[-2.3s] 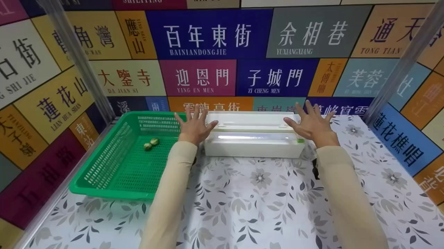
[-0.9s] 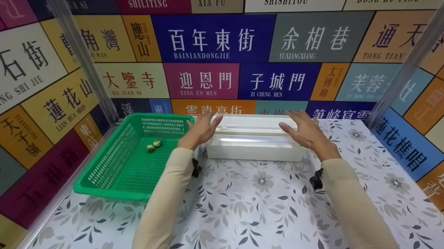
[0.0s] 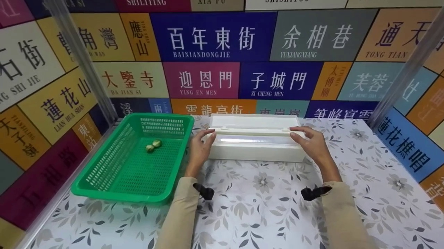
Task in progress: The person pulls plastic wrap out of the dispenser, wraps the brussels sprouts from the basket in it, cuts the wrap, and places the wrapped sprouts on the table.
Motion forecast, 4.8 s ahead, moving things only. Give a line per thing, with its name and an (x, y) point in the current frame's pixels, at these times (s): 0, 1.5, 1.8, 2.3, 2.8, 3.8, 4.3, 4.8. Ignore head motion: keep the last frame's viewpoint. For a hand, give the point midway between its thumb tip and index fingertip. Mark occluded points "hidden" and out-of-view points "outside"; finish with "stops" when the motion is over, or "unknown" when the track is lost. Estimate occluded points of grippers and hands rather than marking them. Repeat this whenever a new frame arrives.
right hand: (294, 128) (295, 140) (295, 140) (296, 140) (296, 138) (297, 129) stops

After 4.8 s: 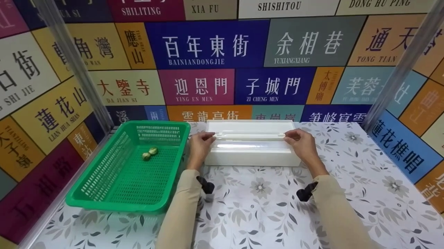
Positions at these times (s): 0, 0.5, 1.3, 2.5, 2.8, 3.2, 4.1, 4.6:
clear plastic wrap: (250, 142) (251, 142) (252, 141) (252, 132) (253, 129) (253, 126) (254, 123) (254, 119)
left hand: (219, 133) (219, 132) (218, 130) (217, 114) (216, 109) (215, 104) (214, 97) (213, 88)
right hand: (290, 133) (291, 132) (294, 130) (298, 114) (300, 108) (302, 102) (303, 94) (305, 87)

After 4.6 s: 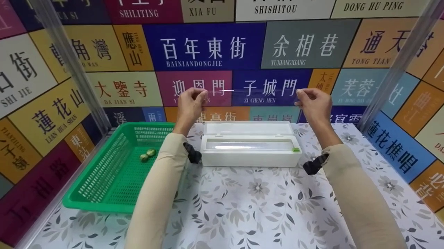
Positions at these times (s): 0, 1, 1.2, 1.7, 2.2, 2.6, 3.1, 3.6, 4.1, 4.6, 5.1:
clear plastic wrap: (251, 120) (253, 121) (254, 124) (254, 133) (254, 142) (255, 146) (253, 159) (254, 171) (253, 177) stops
left hand: (211, 89) (211, 93) (212, 99) (212, 119) (210, 137) (211, 143) (213, 164) (213, 186) (215, 197) stops
right hand: (301, 88) (306, 93) (309, 99) (310, 116) (310, 133) (314, 140) (303, 157) (306, 178) (304, 196) (299, 200) (299, 201)

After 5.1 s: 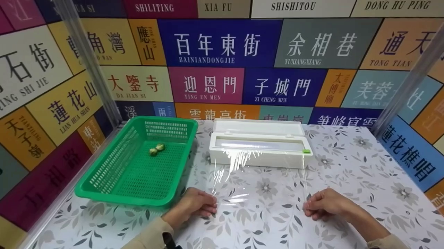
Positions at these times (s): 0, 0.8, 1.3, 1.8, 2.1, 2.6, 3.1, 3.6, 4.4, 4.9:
left hand: (221, 197) (221, 197) (220, 195) (217, 190) (211, 172) (195, 142) (176, 121) (160, 109) (145, 112) (139, 112)

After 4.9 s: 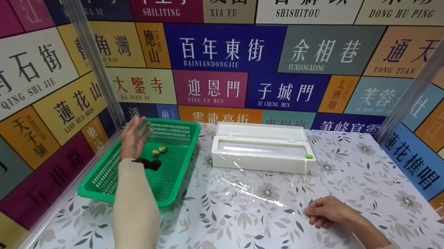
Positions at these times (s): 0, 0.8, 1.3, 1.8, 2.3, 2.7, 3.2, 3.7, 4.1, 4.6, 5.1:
brussels sprout: (155, 153) (155, 153) (155, 153) (155, 153) (156, 152) (157, 145) (161, 136) (164, 129) (166, 126) (171, 121) (192, 120)
left hand: (143, 114) (151, 136) (147, 141) (153, 144) (162, 151) (158, 141) (162, 132) (165, 125) (170, 122) (174, 116) (195, 114)

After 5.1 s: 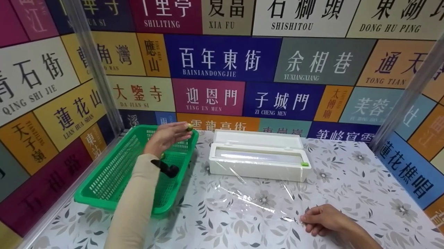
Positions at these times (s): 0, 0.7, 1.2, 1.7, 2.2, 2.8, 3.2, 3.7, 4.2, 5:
brussels sprout: (189, 127) (209, 129) (224, 144) (238, 161) (250, 175) (256, 191) (257, 200) stops
left hand: (192, 122) (212, 124) (227, 138) (241, 154) (253, 169) (260, 186) (260, 194) (262, 197) (262, 197) (244, 186)

